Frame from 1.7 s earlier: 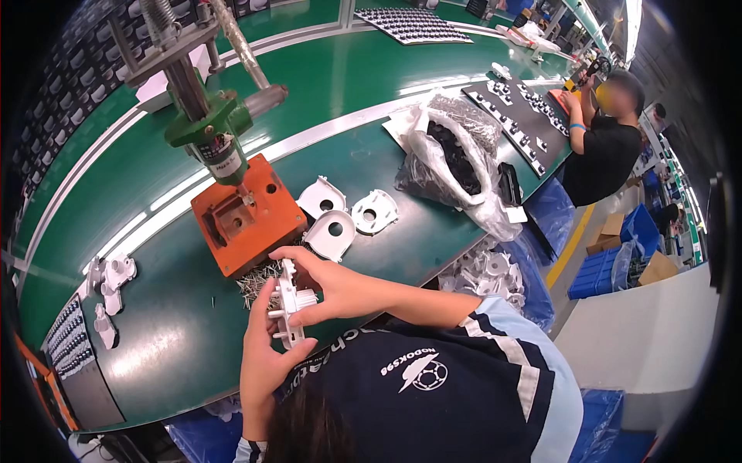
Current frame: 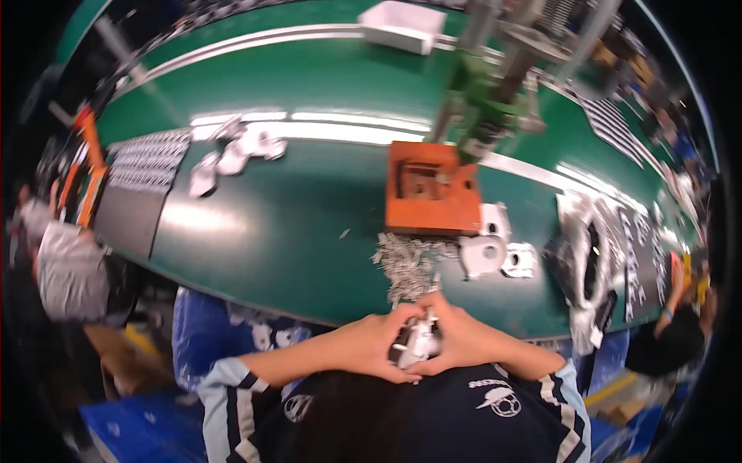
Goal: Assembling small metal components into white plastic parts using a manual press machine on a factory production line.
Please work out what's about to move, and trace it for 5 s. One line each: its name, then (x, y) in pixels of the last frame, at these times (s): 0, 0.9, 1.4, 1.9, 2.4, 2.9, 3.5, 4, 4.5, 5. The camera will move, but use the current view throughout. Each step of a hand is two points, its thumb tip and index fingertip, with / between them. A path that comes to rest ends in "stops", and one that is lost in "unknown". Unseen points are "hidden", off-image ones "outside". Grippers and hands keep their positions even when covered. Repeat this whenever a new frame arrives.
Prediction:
white plastic housing assembly with black wheel: (417, 341) (420, 343) (418, 346) (412, 349) (413, 346) (420, 340) (406, 354) (408, 365) (422, 327) (436, 328)
left hand: (411, 377)/(417, 312) (416, 387)/(417, 315) (422, 384)/(413, 318) (413, 381)/(403, 322) (418, 379)/(405, 319) (425, 372)/(411, 312) (411, 383)/(400, 330) (411, 399)/(403, 344) (427, 385)/(406, 289) (210, 269)/(232, 244)
right hand: (414, 369)/(418, 310) (419, 377)/(417, 307) (418, 379)/(412, 306) (413, 384)/(410, 317) (412, 381)/(407, 310) (421, 379)/(410, 292) (407, 392)/(396, 315) (413, 402)/(399, 322) (435, 369)/(418, 278) (462, 375)/(427, 266)

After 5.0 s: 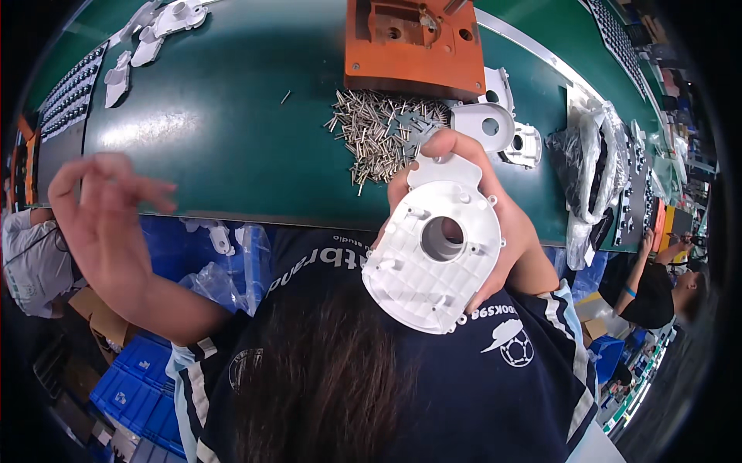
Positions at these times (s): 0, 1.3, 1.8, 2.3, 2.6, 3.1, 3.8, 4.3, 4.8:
white plastic housing assembly with black wheel: (435, 243) (364, 191) (361, 196) (357, 208) (364, 221) (372, 174) (377, 188) (380, 202) (383, 219)
left hand: (78, 208)/(104, 155) (328, 184)/(327, 170) (314, 181)/(316, 174) (309, 215)/(311, 191) (296, 241)/(330, 201) (373, 215)/(350, 109) (397, 256)/(362, 145) (403, 264)/(371, 156) (402, 274)/(372, 185)
right hand: (470, 317)/(417, 137) (397, 193)/(395, 161) (402, 204)/(397, 163) (401, 219)/(398, 184) (407, 237)/(398, 188) (368, 256)/(385, 110) (377, 265)/(382, 130) (383, 260)/(374, 124) (382, 277)/(368, 163)

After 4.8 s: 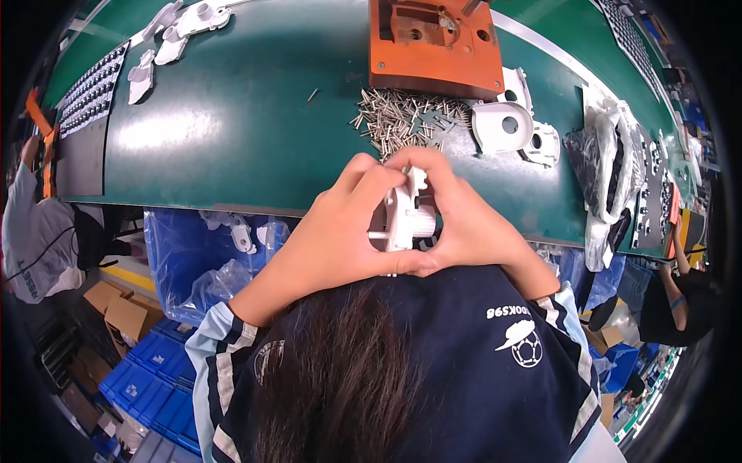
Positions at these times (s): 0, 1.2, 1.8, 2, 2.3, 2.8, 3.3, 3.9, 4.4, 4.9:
white plastic housing assembly with black wheel: (406, 214) (276, 107) stops
white plastic housing with tube: (205, 17) (205, 17) outside outside (501, 39) (530, 87) (453, 96) (466, 42) (451, 16) (434, 24)
white plastic cover with hole: (543, 144) (543, 144) (560, 138) (559, 71) (537, 49) (559, 107) (472, 93) (479, 48) (460, 22) (442, 30)
left hand: (423, 268)/(395, 181) (198, 37)/(198, 10) outside (364, 1)/outside (478, 49)/(495, 13) (510, 136)/(504, 71) (439, 127)/(422, 82) (448, 80)/(436, 63) (431, 32)/(437, 26) (428, 52)/(415, 36)
right hand: (404, 272)/(391, 159) (454, 143)/(452, 119) (544, 143)/(568, 118) (529, 92)/(552, 50) (492, 78)/(511, 5) (525, 120)/(546, 61) (500, 130)/(488, 82) (598, 120)/(598, 105) (604, 163)/(604, 161) (615, 167)/(618, 161)

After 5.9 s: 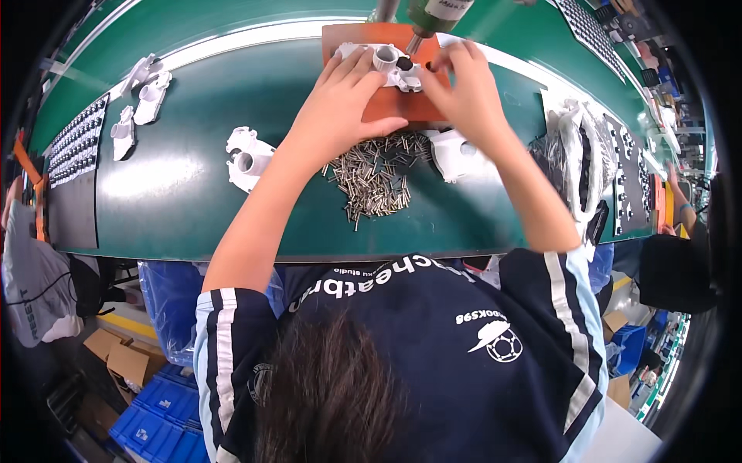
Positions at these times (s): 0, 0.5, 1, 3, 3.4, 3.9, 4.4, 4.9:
white plastic housing with tube: (385, 65) (391, 68) (381, 66) (428, 28) (429, 62) outside outside outside
white plastic cover with hole: (388, 72) (396, 74) (385, 73) (436, 34) (435, 72) outside outside outside
white plastic cover with hole: (459, 155) (459, 155) (459, 155) (459, 155) (459, 155) (459, 155) (503, 80) (540, 94)
metal press lever: hidden hidden hidden (531, 60) outside outside stops
left hand: (396, 115)/(382, 74) (389, 101)/(377, 73) (390, 106)/(376, 75) (392, 118)/(379, 69) (396, 82)/(384, 47) outside (126, 117)/(110, 116) (123, 125)/(122, 115)
right hand: (420, 79)/(433, 68) (394, 166)/(397, 157) (424, 116)/(427, 120) (517, 235)/(542, 213) unknown

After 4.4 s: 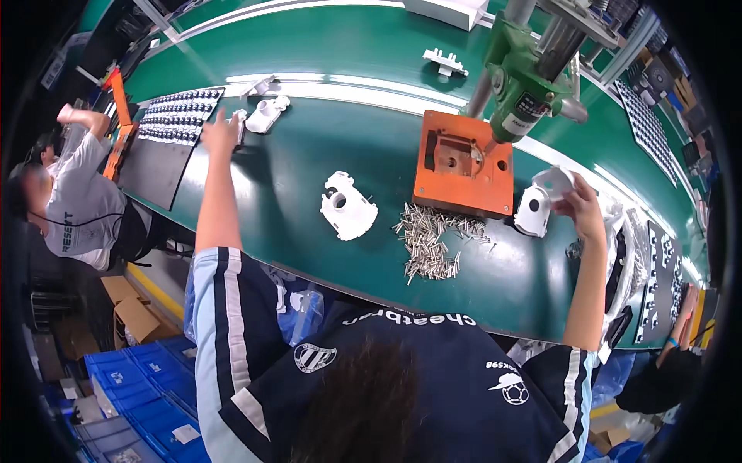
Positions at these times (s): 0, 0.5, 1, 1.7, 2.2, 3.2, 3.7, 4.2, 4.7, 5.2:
white plastic housing with tube: (238, 127) (256, 127) (419, 205) (517, 210) (517, 166) (478, 150) (469, 150) stops
white plastic cover with hole: (554, 182) (574, 196) (434, 222) (481, 208) (479, 153) (469, 159) stops
small metal pin: hidden hidden hidden hidden hidden hidden hidden hidden (505, 227) (483, 153)
left hand: (235, 116)/(221, 108) (242, 124)/(242, 115) (406, 212)/(410, 185) (450, 201)/(446, 190) (459, 164)/(464, 158) (457, 204)/(458, 168) stops
right hand: (562, 190)/(559, 174) (567, 213)/(573, 202) (412, 270)/(436, 205) (487, 249)/(527, 208) (612, 268)/(614, 264) (489, 155)/(489, 148) (482, 174)/(480, 158) (499, 245)/(503, 235) (511, 228)/(514, 221) (483, 146)/(489, 145)

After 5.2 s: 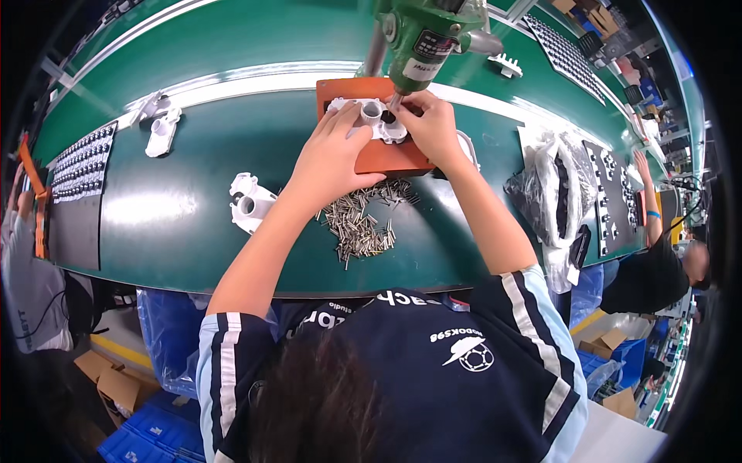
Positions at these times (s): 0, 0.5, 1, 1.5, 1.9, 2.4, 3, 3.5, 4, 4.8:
white plastic housing assembly with black wheel: (250, 204) (250, 204) (250, 204) (250, 204) (250, 204) (250, 204) (250, 204) (250, 204) (250, 204) (321, 250)
white plastic housing with tube: (371, 118) (373, 114) (373, 111) (374, 110) (377, 111) (351, 112) (408, 131) (329, 47) (312, 52) (312, 52)
white plastic cover with hole: (377, 126) (378, 122) (378, 119) (379, 119) (383, 120) (358, 120) (399, 138) (325, 54) (311, 59) (311, 59)
metal press lever: hidden hidden hidden hidden hidden (507, 105) (479, 18) stops
left hand: (376, 174)/(368, 130) (379, 173)/(368, 134) (378, 174)/(367, 136) (378, 175)/(368, 136) (382, 174)/(377, 131) (364, 171)/(353, 133) (368, 116)/(378, 92) (316, 46)/(307, 29) (289, 41)/(259, 24) (295, 232)/(297, 214)
right hand: (391, 105)/(398, 102) (397, 111)/(404, 109) (400, 115)/(401, 105) (399, 157)/(399, 125) outside (510, 279)/(533, 257) outside (505, 140)/(500, 117) (475, 203)/(463, 189) (319, 278)/(319, 201)

